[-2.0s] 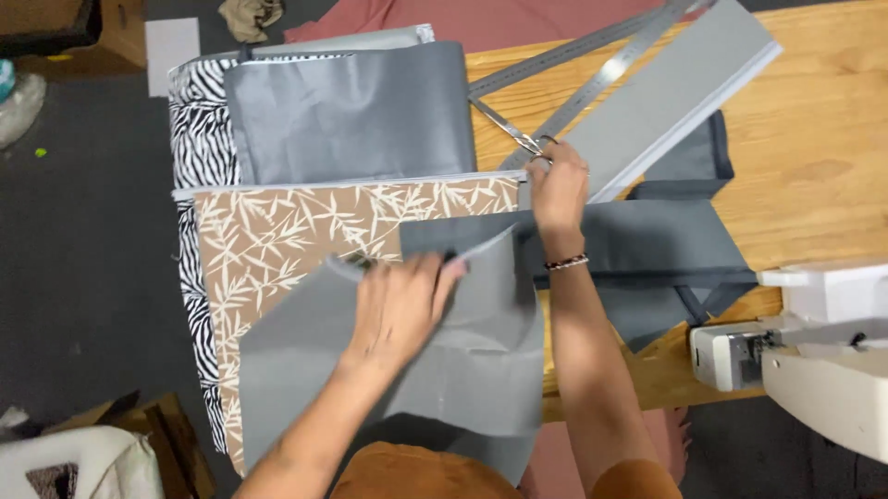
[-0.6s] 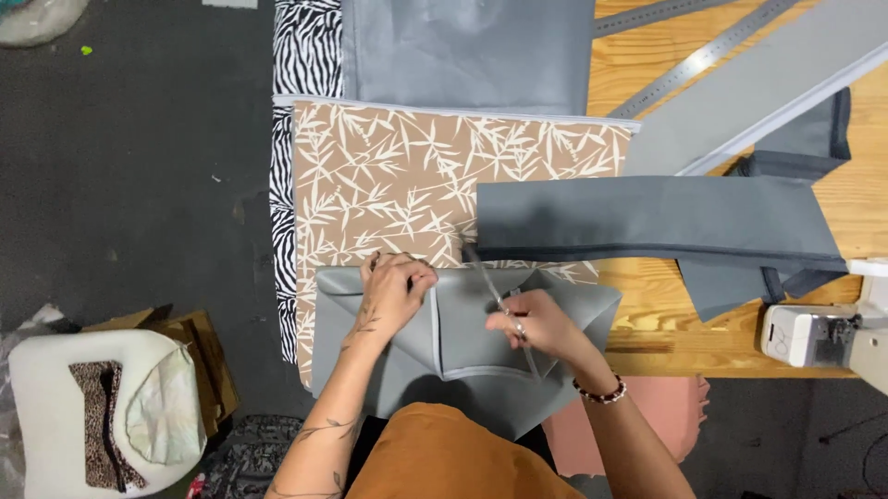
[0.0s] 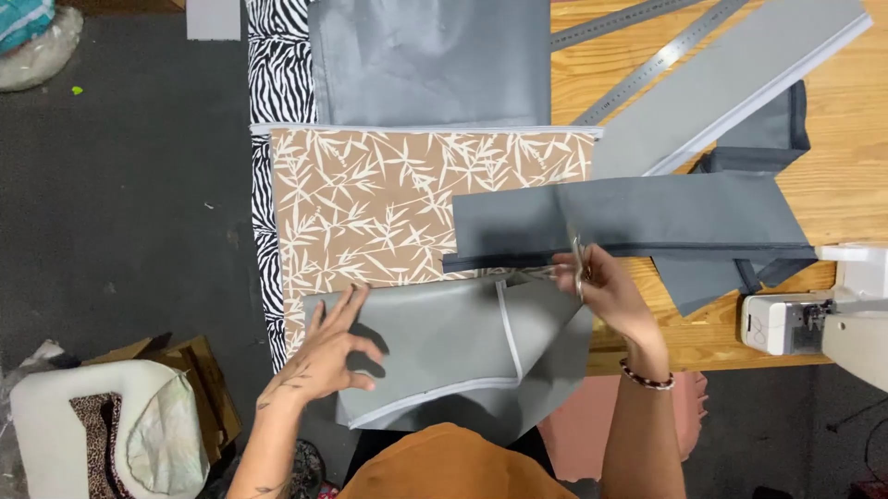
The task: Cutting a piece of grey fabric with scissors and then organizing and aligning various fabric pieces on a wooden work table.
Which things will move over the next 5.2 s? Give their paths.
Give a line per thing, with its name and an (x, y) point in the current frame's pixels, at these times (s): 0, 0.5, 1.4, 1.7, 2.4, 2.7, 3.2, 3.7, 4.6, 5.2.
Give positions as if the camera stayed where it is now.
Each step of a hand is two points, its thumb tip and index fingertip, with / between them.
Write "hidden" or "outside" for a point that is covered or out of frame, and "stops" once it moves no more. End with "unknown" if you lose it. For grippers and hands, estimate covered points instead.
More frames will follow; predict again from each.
metal scissors: (574, 249) (635, 221) (653, 192) (655, 185) (713, 218) (833, 189) outside (523, 294) (550, 312) (549, 266)
large light grey fabric panel: (451, 347) (455, 348) (457, 320) (445, 283) (442, 291) (473, 285) (454, 303) (447, 344) stops
dark grey zipper strip: (624, 222) (624, 222) (624, 222) (624, 222) (647, 209) (680, 158) (782, 97) (444, 230) (402, 239) (436, 247)
left hand: (372, 392)/(383, 363) (327, 296)/(337, 287) (243, 310)/(314, 281) (305, 263)/(297, 244) (477, 250)/(477, 165) (509, 261)/(497, 169) (491, 275)/(501, 196) (346, 245)/(365, 240) (303, 262)/(318, 257) (332, 273)/(335, 264)
right hand: (548, 277)/(578, 280) (578, 285)/(603, 252) (598, 197)/(635, 196) (608, 185)/(643, 199) (685, 228)/(704, 249) (767, 186)/(810, 214) (849, 174)/(876, 221) (495, 319)/(501, 319) (529, 332)/(537, 359) (505, 268)/(507, 282)

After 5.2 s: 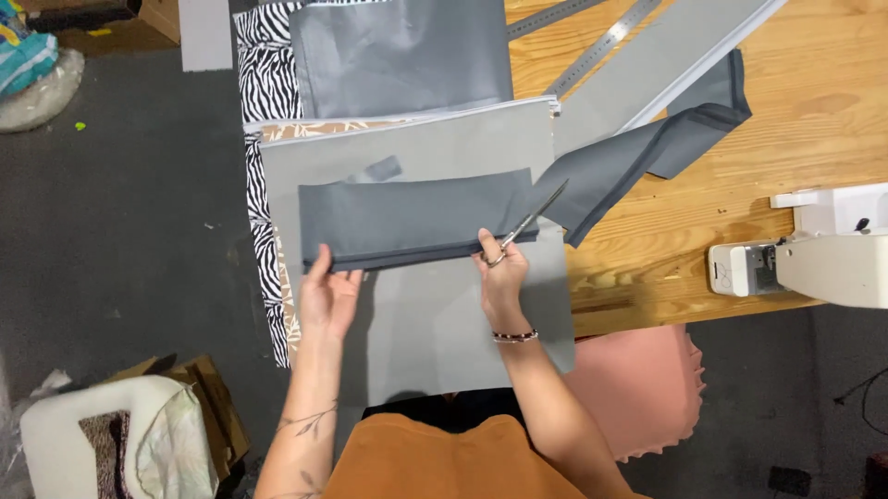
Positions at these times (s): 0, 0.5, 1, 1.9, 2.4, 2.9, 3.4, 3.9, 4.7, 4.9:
metal scissors: (522, 227) (547, 254) (671, 176) (562, 254) (623, 244) (598, 277) (570, 318) (557, 292) (628, 237) (628, 237)
dark grey zipper strip: (416, 219) (405, 250) (416, 246) (454, 272) (454, 272) hidden hidden hidden hidden hidden
dark grey zipper strip: (652, 146) (652, 146) (662, 156) (427, 233) (408, 242) (393, 247) (388, 232) (384, 230) (406, 235) (406, 235)
left hand: (319, 240)/(322, 234) (302, 261)/(296, 270) (344, 273)/(298, 284) (339, 264)/(313, 253) (293, 254)/(240, 235) (555, 267)/(551, 242) (582, 252)/(576, 247) (590, 257)/(586, 252) (544, 364)/(545, 354) (494, 403)/(501, 380)
right hand: (481, 233)/(485, 247) (537, 286)/(545, 292) (639, 196)/(649, 211) (519, 266)/(522, 286) (574, 255)/(604, 259) (572, 285)/(594, 301) (562, 344)/(586, 363) (547, 312)/(573, 335) (548, 368)/(552, 352) (527, 440)/(529, 436)

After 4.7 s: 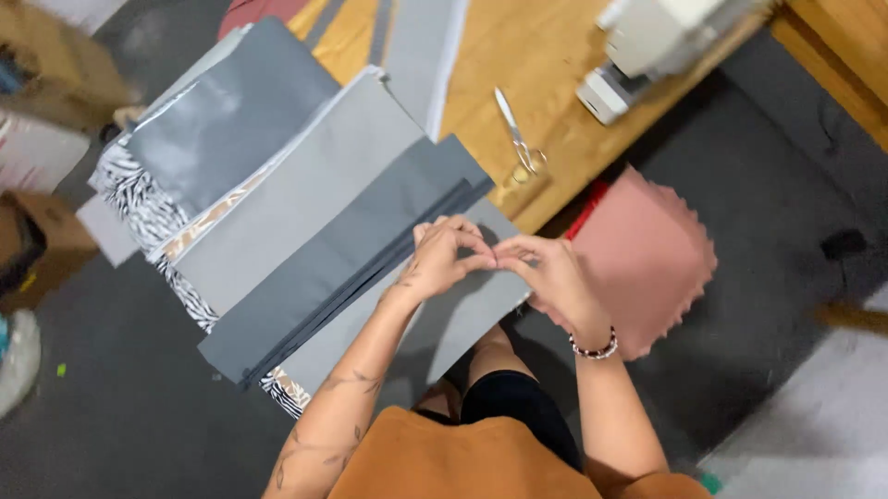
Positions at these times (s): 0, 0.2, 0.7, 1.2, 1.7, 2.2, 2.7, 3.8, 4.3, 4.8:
dark grey zipper strip: hidden hidden hidden hidden hidden hidden hidden (209, 224) (225, 196) (213, 128)
dark grey zipper strip: (347, 256) (347, 256) (347, 256) (347, 256) (347, 256) (338, 254) (352, 252) (342, 244) (344, 251) (239, 210)
light grey zipper strip: (423, 55) (423, 55) (423, 55) (423, 55) (423, 55) (423, 55) (423, 55) (423, 55) outside (398, 37)
left hand: (493, 266)/(490, 259) (478, 327)/(475, 307) (396, 351)/(381, 314) (362, 386)/(341, 350) (333, 359)/(305, 327) (367, 314)/(339, 290) (368, 294)/(380, 293) (301, 231)/(283, 240) (308, 235)/(269, 215) (320, 171)/(339, 177)
right hand: (497, 268)/(491, 253) (544, 347)/(544, 342) (602, 446)/(608, 434) (556, 405)/(563, 392) (487, 340)/(490, 328) (446, 184)/(471, 158) (459, 187)/(482, 156) (476, 250)/(481, 240) (435, 79)/(450, 80) (421, 129)/(422, 126)

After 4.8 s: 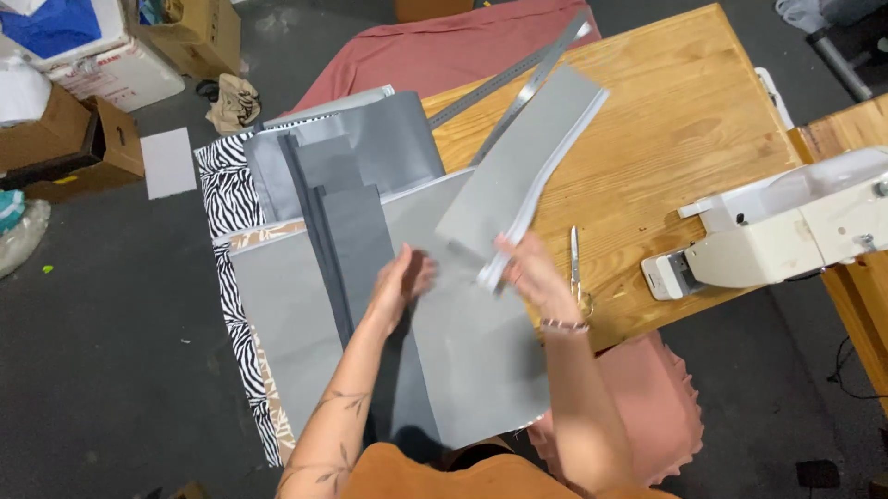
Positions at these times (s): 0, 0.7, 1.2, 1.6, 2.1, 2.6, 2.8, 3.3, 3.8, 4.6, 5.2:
dark grey zipper strip: (372, 284) (372, 284) (372, 284) (372, 284) (372, 284) (372, 284) (372, 284) (372, 284) (372, 284) (365, 413) (365, 429)
light grey zipper strip: (524, 173) (446, 297) (409, 318) (369, 322) (354, 319) (406, 315) (375, 311) (350, 320) (345, 327) (334, 296) (341, 315)
left hand: (407, 246)/(415, 249) (440, 294)/(436, 292) (386, 270)/(379, 265) (349, 291)/(333, 286) (325, 319)/(322, 326) (428, 350)/(444, 340) (366, 335)/(351, 320) (361, 379)/(353, 368) (365, 385)/(352, 380) (352, 344)/(341, 336) (360, 349)/(351, 349)
right hand: (502, 238)/(502, 235) (465, 416)/(459, 393) (456, 428)/(453, 411) (431, 420)/(431, 413) (490, 336)/(497, 332) (443, 286)/(465, 282) (427, 282)/(435, 256) (386, 269)/(403, 242) (375, 278)/(388, 248) (385, 265)/(399, 240) (382, 305)/(401, 287)

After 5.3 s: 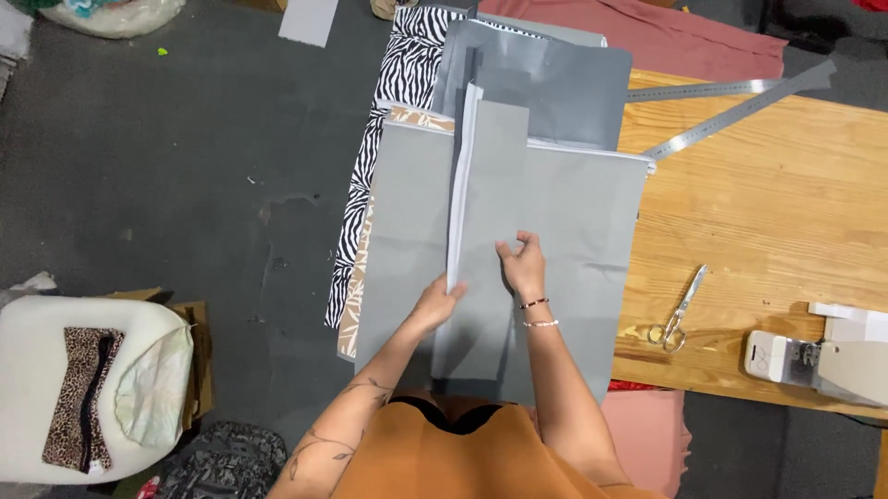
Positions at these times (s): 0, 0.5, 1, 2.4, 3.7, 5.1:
large light grey fabric panel: (552, 263) (498, 267) (496, 261) (555, 278) outside outside
dark grey zipper strip: (508, 340) (518, 359) (506, 362) hidden hidden hidden
light grey zipper strip: (483, 238) (501, 248) (496, 252) hidden hidden hidden
left hand: (466, 275)/(451, 271) (392, 258)/(375, 246) (382, 243)/(359, 228) (522, 282)/(508, 267) outside outside
right hand: (499, 242)/(518, 237) (519, 254)/(529, 253) (511, 256)/(529, 246) (598, 285)/(612, 275) outside outside

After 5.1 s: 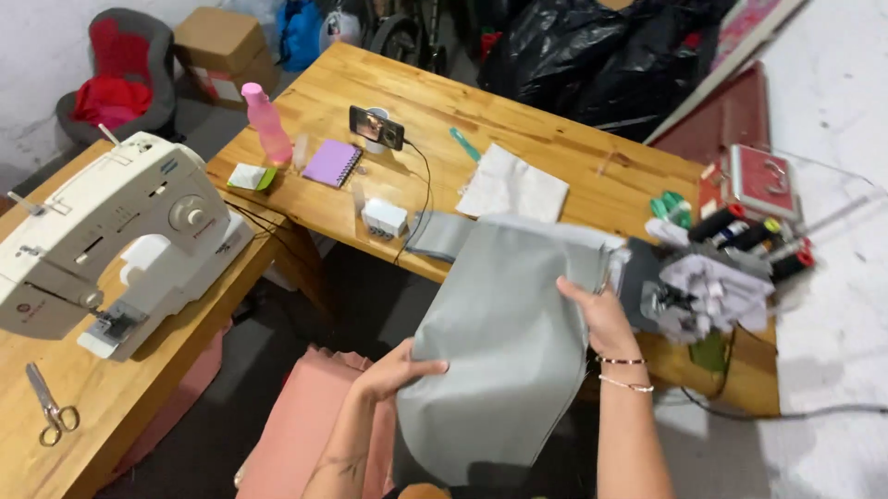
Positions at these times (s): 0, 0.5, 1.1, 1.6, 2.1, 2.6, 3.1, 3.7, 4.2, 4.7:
large light grey fabric panel: (499, 353) (560, 208) (547, 91) (478, 134) (480, 134) (480, 134) (480, 134) hidden hidden hidden
left hand: (459, 369)/(445, 347) (476, 262)/(473, 257) (451, 68)/(442, 50) (484, 152)/(482, 138) (488, 163)/(489, 155) (497, 288)/(494, 307) (414, 431)/(426, 465) outside outside outside
right hand: (547, 277)/(569, 268) (618, 132)/(639, 133) (619, 106)/(618, 110) (527, 166)/(523, 181) (555, 200)/(561, 193) (557, 220)/(553, 218) (447, 267)/(465, 293) outside outside outside

